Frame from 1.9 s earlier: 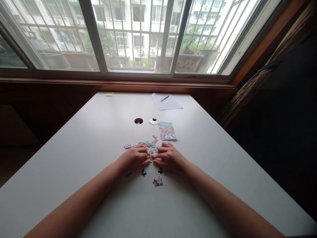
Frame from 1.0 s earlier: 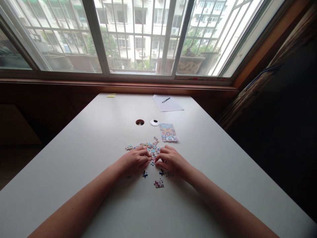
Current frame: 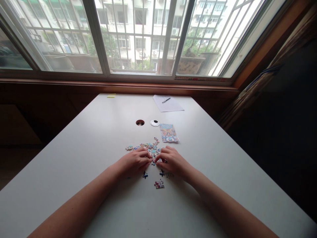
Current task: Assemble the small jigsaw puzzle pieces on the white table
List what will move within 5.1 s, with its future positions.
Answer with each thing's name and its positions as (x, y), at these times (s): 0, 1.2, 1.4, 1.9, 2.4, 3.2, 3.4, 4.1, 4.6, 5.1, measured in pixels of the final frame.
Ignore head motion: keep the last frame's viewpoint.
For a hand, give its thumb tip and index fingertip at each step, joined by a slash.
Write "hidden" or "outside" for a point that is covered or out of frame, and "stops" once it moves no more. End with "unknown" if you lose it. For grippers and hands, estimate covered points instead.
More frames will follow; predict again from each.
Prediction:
black and teal jigsaw piece: (162, 173) (162, 173) (162, 173) (162, 173) (162, 173) (162, 169) (161, 166) (162, 164) stops
left hand: (150, 163)/(153, 164) (149, 166)/(156, 165) (149, 166)/(155, 164) (148, 167)/(156, 162) (149, 168)/(156, 165) (148, 166)/(155, 165) (148, 166)/(155, 164) (147, 163)/(153, 163) (144, 162)/(152, 163) (144, 161)/(152, 162)
right hand: (158, 162)/(156, 162) (160, 164)/(159, 165) (166, 155)/(167, 158) (167, 155)/(167, 158) (165, 158)/(166, 161) (162, 174)/(163, 167) (161, 169)/(162, 165) (161, 169)/(163, 163) (162, 165)/(162, 162) (161, 165)/(161, 162)

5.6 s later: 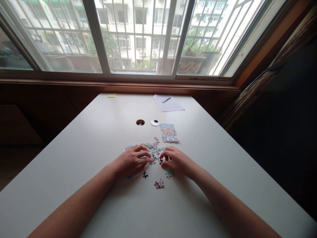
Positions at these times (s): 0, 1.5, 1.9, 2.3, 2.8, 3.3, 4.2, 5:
left hand: (146, 163)/(155, 162) (147, 165)/(156, 162) (150, 167)/(158, 163) (150, 167)/(158, 163) (150, 167)/(157, 163) (149, 165)/(157, 164) (130, 145)/(135, 146) (145, 178)/(145, 173)
right hand: (163, 163)/(160, 160) (163, 160)/(161, 159) (163, 163)/(161, 164) (162, 163)/(159, 164) (162, 164)/(159, 165) (162, 164)/(159, 165) (174, 148)/(172, 149) (175, 145)/(173, 146)

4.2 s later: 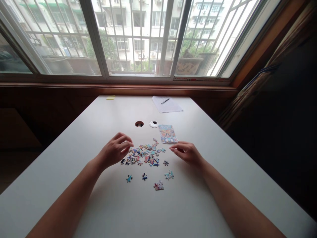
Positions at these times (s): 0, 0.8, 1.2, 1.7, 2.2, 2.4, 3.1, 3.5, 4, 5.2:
dark blue jigsaw piece: (144, 177) (145, 177) (145, 177) (145, 176) (145, 176) (146, 176) (146, 175) (146, 176) (147, 175) (146, 165)
left hand: (129, 147)/(134, 148) (144, 180)/(144, 175) (143, 178)/(146, 176) (142, 176)/(147, 176) (144, 181)/(146, 175) (145, 179)/(147, 176) (144, 178)/(147, 175) (145, 177)/(147, 175) (144, 177)/(147, 174) (146, 166)/(147, 162)

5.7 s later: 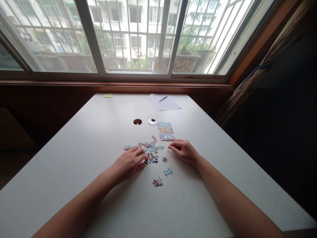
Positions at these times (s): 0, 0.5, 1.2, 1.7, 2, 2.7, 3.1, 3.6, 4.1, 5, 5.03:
dark blue jigsaw piece: (147, 162) (146, 161) (146, 161) (146, 162) (147, 162) (147, 166) (146, 170) (145, 167) stops
left hand: (144, 163)/(147, 161) (145, 163)/(146, 159) (143, 162)/(147, 158) (143, 162)/(148, 158) (144, 161)/(147, 160) (144, 169)/(146, 170) (143, 171)/(145, 172) (145, 171)/(144, 167) (145, 170)/(144, 164) stops

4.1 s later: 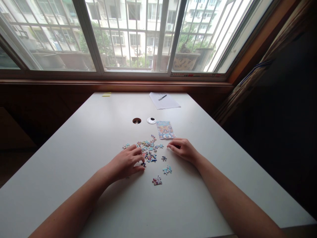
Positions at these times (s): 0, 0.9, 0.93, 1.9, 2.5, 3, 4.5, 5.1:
left hand: (144, 168)/(143, 163) (144, 167)/(143, 163) (144, 167)/(143, 163) (144, 162)/(144, 159) (144, 161)/(146, 159) (141, 162)/(146, 161) (140, 161)/(143, 160) (141, 164)/(148, 162)
right hand: (169, 146)/(169, 149) (170, 146)/(168, 149) (170, 146)/(168, 149) (169, 146)/(168, 149) (169, 146)/(168, 149) (169, 146)/(169, 149) (160, 160)/(154, 160) (160, 160)/(155, 160)

